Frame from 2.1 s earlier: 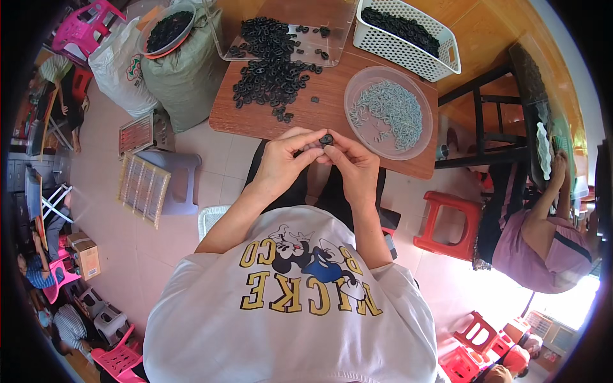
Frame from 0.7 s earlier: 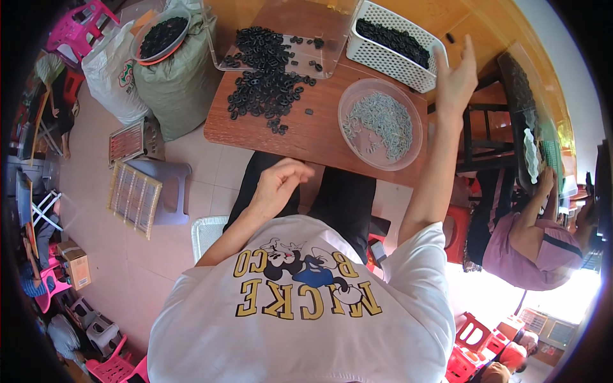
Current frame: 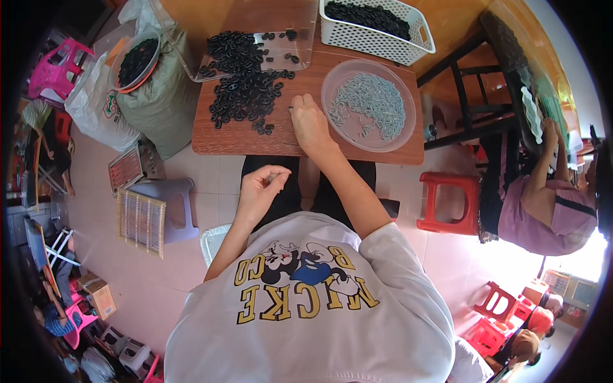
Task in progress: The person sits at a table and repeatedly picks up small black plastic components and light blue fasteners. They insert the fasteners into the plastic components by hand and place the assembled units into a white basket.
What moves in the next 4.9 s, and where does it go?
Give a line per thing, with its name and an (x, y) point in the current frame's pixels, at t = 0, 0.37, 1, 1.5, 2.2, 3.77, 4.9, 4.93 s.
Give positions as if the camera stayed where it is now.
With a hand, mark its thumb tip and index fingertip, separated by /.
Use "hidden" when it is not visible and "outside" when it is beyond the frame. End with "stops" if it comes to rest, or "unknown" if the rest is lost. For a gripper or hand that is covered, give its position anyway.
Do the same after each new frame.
small black plastic plate: (291, 108) (300, 162) (330, 184) (366, 148) (326, 148) (314, 155) (313, 142) (313, 142)
light blue metal fastener: hidden hidden hidden (345, 133) (320, 151) (311, 159) (308, 143) (309, 144)
left hand: (284, 175)/(289, 173) (310, 125)/(310, 119) (338, 108)/(337, 106) (335, 132)/(337, 129) (312, 145)/(311, 137) (255, 126)/(254, 118) (293, 141)/(298, 128) (294, 142)/(298, 129)
right hand: (295, 108)/(298, 106) (301, 165)/(302, 165) (335, 186)/(328, 178) (365, 151)/(362, 144) (328, 153)/(326, 145) (315, 161)/(314, 155) (315, 146)/(313, 138) (316, 146)/(314, 139)

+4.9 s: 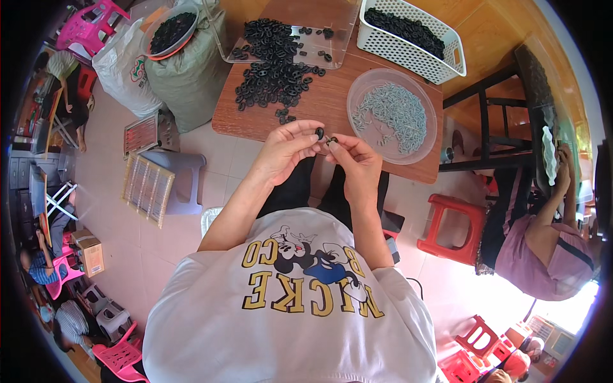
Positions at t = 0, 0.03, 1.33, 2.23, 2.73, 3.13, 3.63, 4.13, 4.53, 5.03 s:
small black plastic plate: (332, 140) (333, 140) (330, 146) (328, 147) (325, 148) (325, 151) (477, 58) hidden hidden hidden
black oval plastic piece: (319, 132) (319, 134) (330, 140) (328, 144) (325, 147) (325, 150) (477, 57) hidden hidden hidden
small black plastic plate: hidden hidden hidden hidden hidden hidden hidden hidden (296, 114) (329, 170)
left hand: (313, 136)/(320, 125) (314, 137)/(320, 125) (322, 145)/(324, 136) (320, 155)/(323, 139) (315, 155)/(322, 142) (315, 158)/(321, 144) (300, 155)/(301, 138) (284, 166)/(289, 157) (283, 169)/(286, 160) (313, 142)/(315, 133)
right hand: (334, 145)/(333, 137) (334, 145)/(334, 137) (333, 151)/(333, 147) (330, 154)/(330, 137) (329, 155)/(328, 141) (329, 158)/(329, 144) (469, 66)/(478, 55) (298, 116)/(297, 110) (298, 114)/(302, 111) (328, 173)/(326, 170)

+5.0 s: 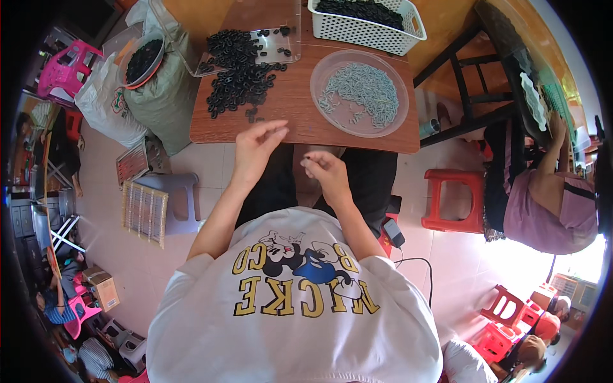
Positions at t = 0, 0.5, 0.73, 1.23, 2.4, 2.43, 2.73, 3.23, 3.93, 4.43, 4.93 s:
small black plastic plate: (306, 158) (324, 172) hidden hidden (324, 127) (323, 128) (321, 129) (322, 131) (319, 135) (313, 141) (314, 141)
light blue metal fastener: hidden hidden hidden hidden (317, 132) (316, 132) (317, 131) (318, 135) (317, 138) (314, 141) (310, 145)
left hand: (282, 132)/(284, 124) (320, 86)/(323, 82) (317, 90)/(321, 87) (319, 93)/(321, 90) (306, 122)/(312, 123) (306, 122)/(312, 123) (309, 125)/(315, 127) (311, 127)/(317, 128) (312, 134)/(314, 128) (304, 140)/(305, 129) (249, 123)/(244, 116)
right hand: (306, 161)/(304, 158) (327, 173)/(324, 171) (327, 170)/(324, 169) (323, 174)/(320, 172) (328, 132)/(326, 124) (327, 132)/(325, 123) (325, 133)/(323, 125) (325, 136)/(324, 129) (321, 139)/(322, 134) (315, 144)/(315, 140) (315, 145)/(315, 140)

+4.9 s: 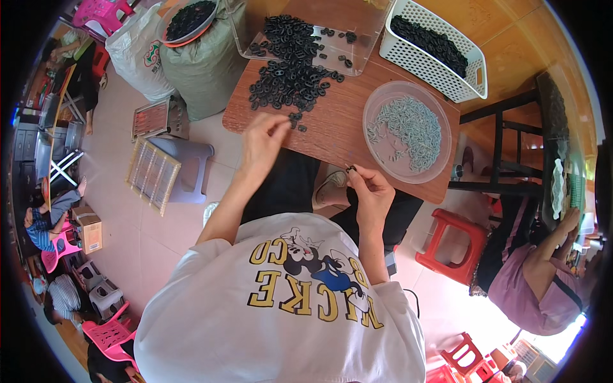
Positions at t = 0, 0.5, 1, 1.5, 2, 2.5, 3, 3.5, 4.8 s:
small black plastic plate: (351, 169) (340, 170) (341, 151) (339, 157) (338, 157) (338, 157) (338, 154) (338, 155) (338, 160)
light blue metal fastener: (347, 170) (335, 170) (338, 149) (335, 157) (334, 159) hidden hidden hidden hidden
black oval plastic piece: hidden (276, 111) (321, 142) (331, 148) (334, 149) (337, 153) (338, 151) (338, 153) (338, 158)
left hand: (290, 127)/(287, 118) (279, 114)/(275, 106) (314, 140)/(323, 131) (324, 147)/(330, 138) (329, 156)/(337, 142) (332, 159)/(339, 146) (330, 166)/(336, 148) (329, 167)/(337, 145) (328, 169)/(337, 151)
right hand: (352, 173)/(353, 167) (341, 175)/(343, 167) (345, 157)/(344, 149) (342, 162)/(342, 155) (342, 163)/(342, 157) (342, 164)/(343, 158) (340, 163)/(345, 143) (339, 164)/(343, 144) (339, 168)/(343, 150)

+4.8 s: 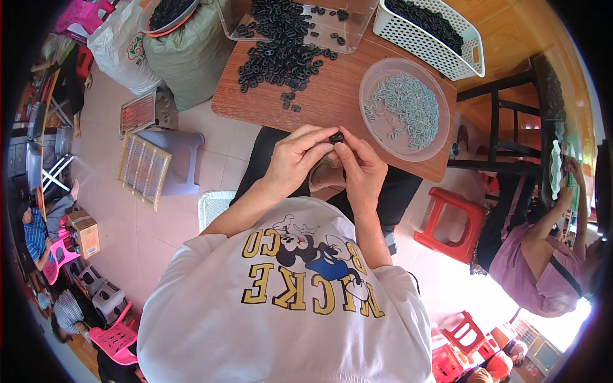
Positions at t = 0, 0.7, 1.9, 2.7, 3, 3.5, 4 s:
small black plastic plate: (296, 108) (296, 108) (295, 108) (344, 180) (355, 184) (357, 184) (393, 147)
left hand: (325, 148)/(334, 130) (326, 146)/(334, 132) (274, 147)/(278, 140) (373, 109)/(376, 104) (372, 104)/(374, 101) (380, 104)/(384, 101) (374, 126)/(378, 125)
right hand: (338, 147)/(341, 129) (339, 147)/(343, 132) (299, 114)/(301, 107) (342, 184)/(342, 180) (353, 187)/(353, 183) (354, 186)/(355, 182) (391, 153)/(389, 143)

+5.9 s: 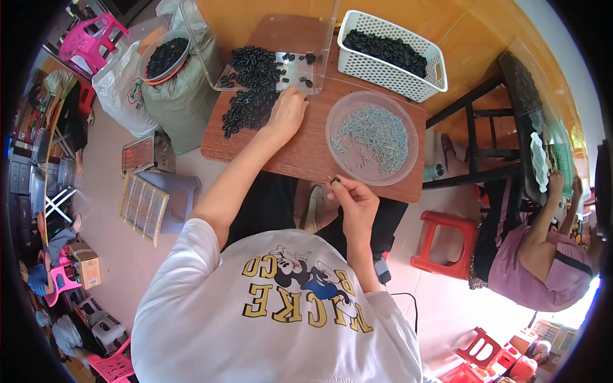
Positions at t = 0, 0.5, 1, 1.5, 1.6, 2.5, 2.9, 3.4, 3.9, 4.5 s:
small black plastic plate: (335, 180) (330, 181) (326, 181) (327, 161) (326, 160) (319, 166) (320, 166) (320, 171) (320, 173) (321, 177)
light blue metal fastener: (330, 181) (325, 182) (321, 182) (323, 159) (322, 158) hidden hidden hidden hidden hidden
black oval plastic piece: hidden hidden (309, 114) (309, 135) (310, 143) (319, 162) (320, 164) (320, 169) (320, 171) (321, 177)
left hand: (306, 103)/(303, 99) (305, 112)/(306, 108) (307, 118)/(308, 111) (303, 137)/(308, 130) (302, 147)/(309, 138) (313, 165)/(318, 158) (314, 175)/(318, 162) (311, 181)/(317, 164) (310, 180)/(318, 162) (313, 185)/(318, 170)
right hand: (337, 185)/(336, 179) (332, 187)/(332, 180) (327, 187)/(327, 179) (331, 166)/(329, 158) (329, 163)/(327, 156) (323, 169)/(326, 153) (321, 174)/(323, 157) (321, 178)/(322, 160) (323, 179)/(325, 164) (324, 182)/(325, 172)

